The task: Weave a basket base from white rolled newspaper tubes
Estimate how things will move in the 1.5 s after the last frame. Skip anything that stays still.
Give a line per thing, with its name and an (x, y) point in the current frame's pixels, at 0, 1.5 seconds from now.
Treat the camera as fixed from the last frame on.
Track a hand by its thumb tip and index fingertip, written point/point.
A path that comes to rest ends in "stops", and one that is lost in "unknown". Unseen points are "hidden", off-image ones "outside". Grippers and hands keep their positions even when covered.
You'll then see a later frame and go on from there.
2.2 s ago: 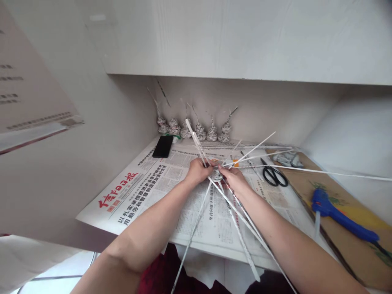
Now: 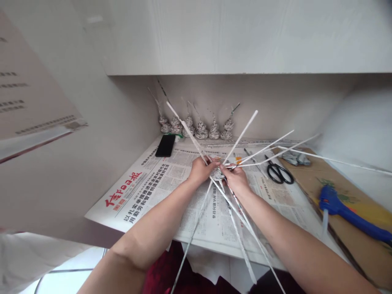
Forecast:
left hand: (218, 163)/(217, 163) (219, 170)/(216, 167)

